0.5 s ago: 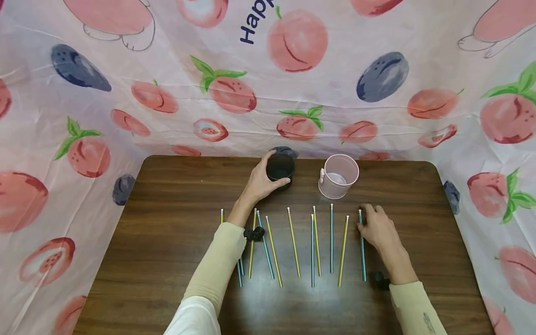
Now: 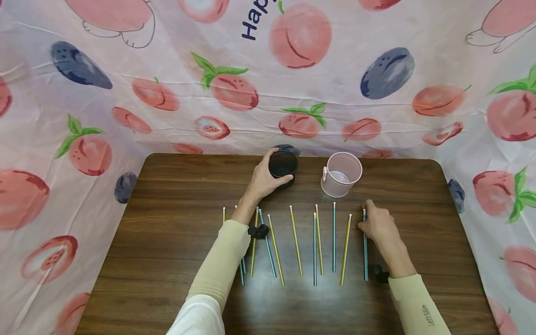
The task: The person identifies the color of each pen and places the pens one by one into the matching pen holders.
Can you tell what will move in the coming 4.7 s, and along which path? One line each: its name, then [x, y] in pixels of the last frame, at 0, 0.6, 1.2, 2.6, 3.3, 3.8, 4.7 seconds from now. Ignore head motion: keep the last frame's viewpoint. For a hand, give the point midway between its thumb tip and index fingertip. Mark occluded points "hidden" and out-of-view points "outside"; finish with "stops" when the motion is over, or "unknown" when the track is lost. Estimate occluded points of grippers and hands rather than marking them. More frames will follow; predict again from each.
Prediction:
teal pencil: [365, 245] [365, 232] [356, 208] [320, 165] [307, 151] [303, 146] [298, 152]
right hand: [353, 216] [359, 203] [355, 179] [323, 141] [311, 127] [308, 121] [304, 124]

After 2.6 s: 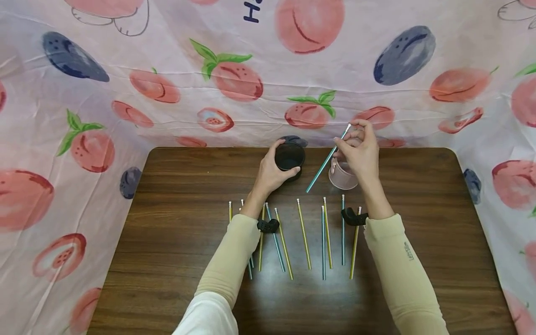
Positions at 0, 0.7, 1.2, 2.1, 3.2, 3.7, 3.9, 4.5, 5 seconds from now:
teal pencil: [328, 158] [315, 144] [311, 138] [305, 144] [302, 154] stops
right hand: [332, 132] [319, 118] [315, 112] [312, 114] [343, 131] [348, 148] [353, 157] [356, 164] [356, 175]

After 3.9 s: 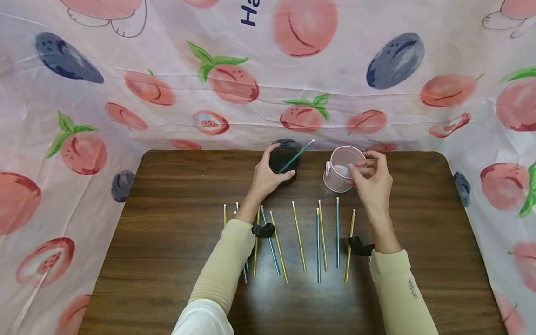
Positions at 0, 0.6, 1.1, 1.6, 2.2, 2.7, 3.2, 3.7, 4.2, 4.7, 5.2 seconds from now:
teal pencil: [338, 233] [338, 233] [338, 233] [338, 233] [338, 233] [338, 233] [337, 233] [338, 233] [340, 222] [346, 214] [348, 202]
right hand: [347, 160] [350, 168] [350, 179] [341, 187] [332, 195] [330, 198] [328, 203] [330, 203] [342, 192] [350, 185] [354, 175]

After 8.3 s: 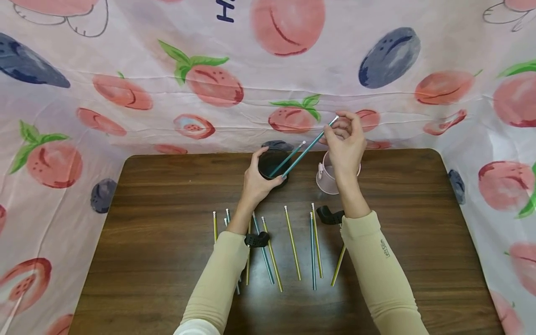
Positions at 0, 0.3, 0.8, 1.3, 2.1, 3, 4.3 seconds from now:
teal pencil: [311, 146] [309, 146] [303, 144] [303, 147] [285, 156] stops
right hand: [320, 122] [320, 119] [314, 119] [312, 123] [312, 127] [310, 148] [311, 175]

